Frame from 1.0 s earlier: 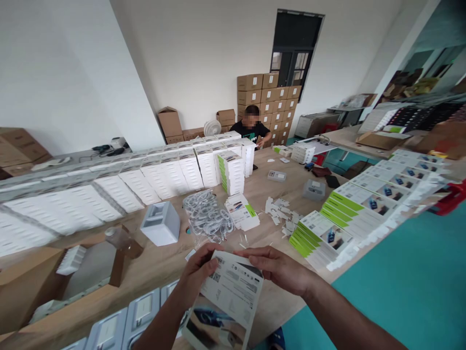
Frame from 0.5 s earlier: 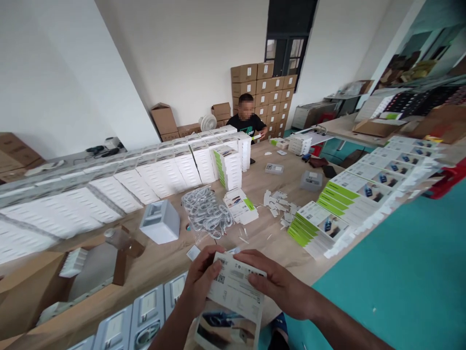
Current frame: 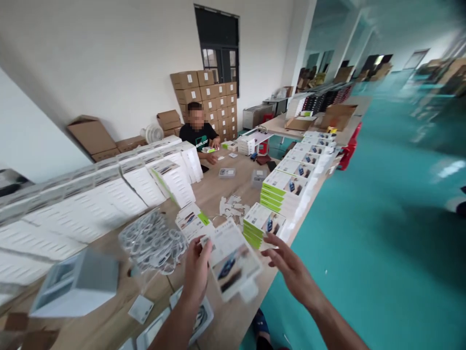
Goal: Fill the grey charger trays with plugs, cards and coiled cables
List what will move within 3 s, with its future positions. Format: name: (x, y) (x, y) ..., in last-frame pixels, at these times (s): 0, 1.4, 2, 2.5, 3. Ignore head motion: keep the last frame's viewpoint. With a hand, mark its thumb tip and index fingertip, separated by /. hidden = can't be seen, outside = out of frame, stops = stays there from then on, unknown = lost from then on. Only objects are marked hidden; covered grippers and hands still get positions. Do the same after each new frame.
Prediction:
white and green charger retail box: (233, 259) (260, 219) stops
white and green charger retail box: (194, 222) (194, 222) (190, 231) (198, 226) (196, 227)
left hand: (211, 240)/(209, 236) outside unknown
right hand: (271, 252)/(265, 237) outside (193, 231)/(204, 229) (209, 222)/(213, 222) (207, 225)/(208, 231)

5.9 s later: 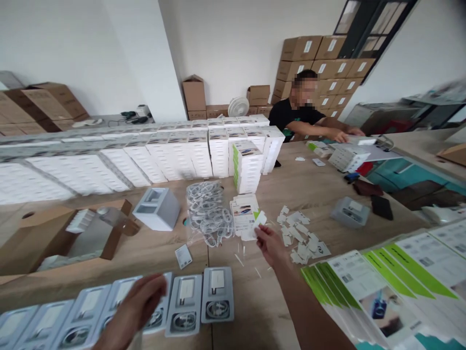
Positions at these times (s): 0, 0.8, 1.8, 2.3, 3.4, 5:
white and green charger retail box: (140, 326) (197, 326) outside (189, 328) outside hidden
grey tray with plug and cable: (218, 295) (218, 295) (218, 295) (218, 295) (220, 294) (277, 230)
grey tray with plug and cable: (185, 304) (185, 304) (185, 304) (185, 304) (185, 304) (265, 238)
small white cardboard scrap: (261, 221) (259, 253) (264, 247) stops
left hand: (177, 274)/(177, 285) (214, 282)/(208, 304) (218, 296)/(216, 313) (207, 298)/(200, 314) (134, 327)/(131, 344) unknown
right hand: (255, 229)/(257, 228) (251, 256)/(254, 264) (230, 306)/(224, 281) (228, 283)/(227, 280) (228, 312)/(229, 277) (267, 243)/(268, 240)

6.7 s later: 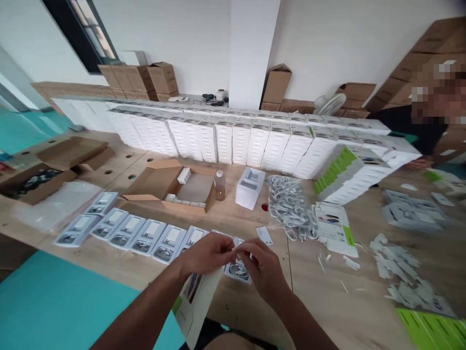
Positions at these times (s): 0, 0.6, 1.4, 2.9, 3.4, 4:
white and green charger retail box: (198, 297) (216, 304) (261, 277) (313, 281) (314, 268) (324, 262)
left hand: (238, 256)/(233, 264) (261, 281)/(256, 287) (286, 240)/(282, 248) (314, 238)/(314, 238) (318, 248)/(313, 236) (327, 249)/(326, 237)
right hand: (241, 255)/(236, 252) (267, 273)/(260, 285) (329, 251)/(326, 253) (336, 252)/(325, 248) (336, 251)/(334, 236) (349, 247)/(347, 230)

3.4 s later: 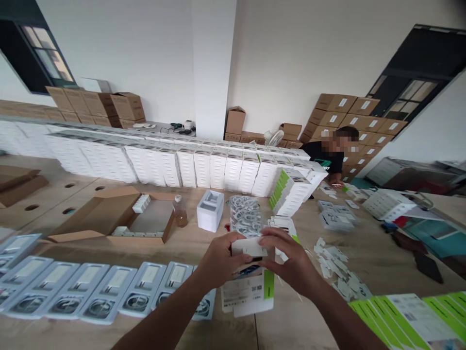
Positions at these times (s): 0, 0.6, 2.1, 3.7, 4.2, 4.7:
white and green charger retail box: (248, 277) (252, 269) (224, 300) (227, 305) (229, 304) (234, 302)
right hand: (264, 256)/(261, 243) (270, 251)/(267, 236) (243, 256)/(245, 245) (259, 256)/(254, 257) (253, 261)/(253, 263) (259, 261)/(251, 262)

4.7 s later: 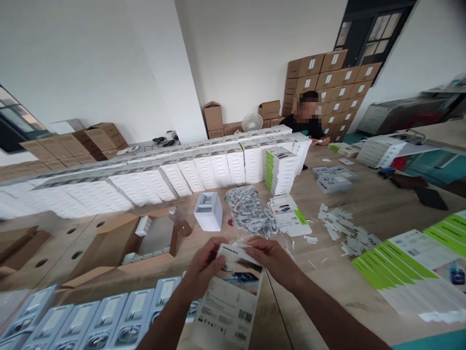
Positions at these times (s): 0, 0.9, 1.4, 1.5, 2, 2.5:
white and green charger retail box: (230, 297) outside (185, 299) (193, 289) (217, 259) (229, 296)
grey tray with plug and cable: (193, 309) (209, 295) (208, 263) (211, 259) hidden hidden
left hand: (224, 258)/(228, 245) outside (172, 327)/(172, 312) (180, 316)/(180, 301) (197, 278)/(202, 261) (217, 260)/(220, 248)
right hand: (248, 250)/(243, 253) (229, 301)/(214, 272) (226, 270)/(230, 243) (226, 270)/(230, 242) (233, 250)/(250, 223) (256, 255)/(250, 253)

